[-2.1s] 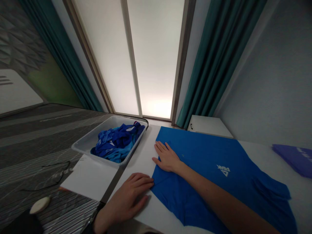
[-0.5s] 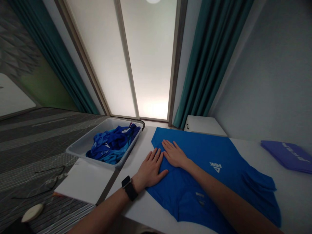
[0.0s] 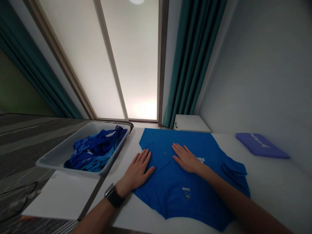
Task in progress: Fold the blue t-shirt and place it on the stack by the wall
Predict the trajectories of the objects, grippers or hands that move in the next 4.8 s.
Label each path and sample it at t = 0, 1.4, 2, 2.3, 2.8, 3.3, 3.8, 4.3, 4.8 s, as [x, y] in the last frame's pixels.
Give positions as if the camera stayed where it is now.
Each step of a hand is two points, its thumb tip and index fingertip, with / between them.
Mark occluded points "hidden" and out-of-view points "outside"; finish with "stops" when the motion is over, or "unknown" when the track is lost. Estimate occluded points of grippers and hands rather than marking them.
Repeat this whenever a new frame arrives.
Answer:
blue t-shirt with white logo: [184, 162] [182, 161] [182, 161] [181, 159] [180, 157] stops
left hand: [153, 168]/[152, 153] [154, 163]/[158, 155] [197, 160]/[196, 155] [216, 161]/[216, 159] [218, 161]/[221, 161] [218, 159]/[221, 160] [219, 161]/[222, 161] [219, 163]/[223, 161] [220, 159]/[222, 158]
right hand: [173, 156]/[171, 146] [186, 158]/[185, 148] [196, 155]/[189, 149] [221, 154]/[212, 149] [236, 158]/[234, 159] [242, 155]/[239, 153] [239, 160]/[231, 153] [244, 162]/[236, 155] [243, 168]/[234, 163]

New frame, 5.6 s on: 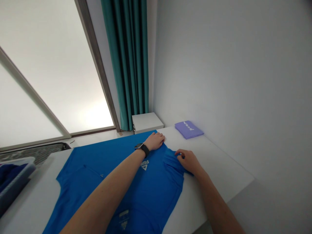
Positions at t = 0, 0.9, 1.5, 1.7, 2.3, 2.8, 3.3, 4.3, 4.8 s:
left hand: [162, 141]/[163, 143] [164, 148]/[166, 147] [155, 145]/[157, 147] [158, 152]/[158, 146] [157, 151]/[155, 156] [157, 151]/[157, 146] [156, 151]/[157, 144] [158, 147]/[157, 141] [159, 143]/[158, 144]
right hand: [180, 157]/[175, 157] [179, 150]/[175, 146] [164, 146]/[159, 143] [171, 146]/[165, 141] [164, 147]/[161, 146] [165, 147]/[162, 141] [168, 154]/[163, 151] [176, 181]/[173, 177] [177, 181]/[176, 185]

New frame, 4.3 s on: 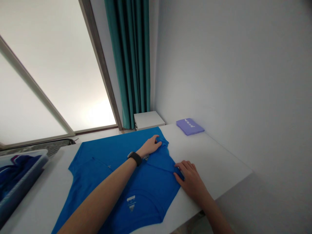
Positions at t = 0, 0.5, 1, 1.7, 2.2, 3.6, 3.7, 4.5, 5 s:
blue t-shirt with white logo: [128, 162] [128, 162] [128, 163] [127, 165] [127, 165] [128, 165] [128, 164] [127, 169] [128, 169]
left hand: [161, 142]/[159, 137] [161, 138]/[161, 140] [153, 145]/[154, 147] [148, 164]/[151, 162] [146, 161]/[147, 164] [142, 166]/[147, 163] [144, 166]/[147, 162] [173, 192]/[170, 173] [142, 160]/[141, 163]
right hand: [177, 172]/[175, 169] [179, 173]/[178, 176] [178, 173]/[177, 176] [179, 173]/[178, 175] [178, 174]/[178, 175] [184, 173]/[178, 175] [185, 172]/[179, 173] [180, 172]/[177, 173] [180, 178]/[176, 175]

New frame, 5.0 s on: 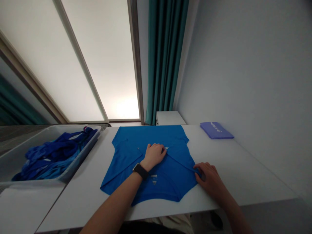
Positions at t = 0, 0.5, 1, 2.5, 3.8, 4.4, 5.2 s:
left hand: [165, 149]/[163, 152] [164, 150]/[163, 153] [162, 150]/[161, 153] [181, 175]/[183, 160] [180, 174]/[183, 159] [173, 136]/[174, 136] [179, 137]/[178, 137]
right hand: [198, 173]/[194, 170] [201, 174]/[197, 173] [202, 177]/[198, 176] [196, 163]/[192, 164] [186, 135]/[183, 135] [188, 138]/[185, 138] [186, 138]/[185, 139]

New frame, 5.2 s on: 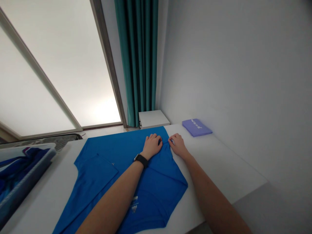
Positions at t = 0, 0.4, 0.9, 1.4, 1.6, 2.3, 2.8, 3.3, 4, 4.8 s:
left hand: [162, 142]/[161, 142] [163, 141]/[163, 141] [162, 141]/[162, 141] [160, 141]/[162, 142] [160, 141]/[162, 141] [174, 150]/[169, 140] stops
right hand: [169, 140]/[169, 141] [168, 140]/[167, 142] [169, 142]/[166, 142] [169, 141]/[166, 141] [171, 140]/[169, 141] [173, 140]/[172, 140] [171, 141]/[172, 141] [175, 139]/[172, 141] [170, 133]/[169, 135] [168, 131]/[167, 129]

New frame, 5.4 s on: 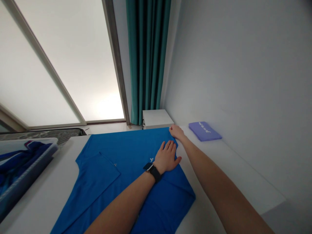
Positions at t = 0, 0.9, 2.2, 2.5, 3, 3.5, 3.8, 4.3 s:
left hand: [181, 157]/[176, 144] [181, 157]/[176, 145] [173, 148]/[177, 142] [174, 154]/[179, 147] [176, 155]/[179, 146] [175, 147]/[176, 148] [175, 151]/[175, 151] [178, 156]/[176, 151]
right hand: [170, 128]/[170, 130] [171, 128]/[170, 127] [179, 152]/[175, 144] [173, 188]/[169, 167] [175, 190]/[171, 167] [183, 173]/[177, 158] [179, 168]/[174, 156] [184, 182]/[177, 164]

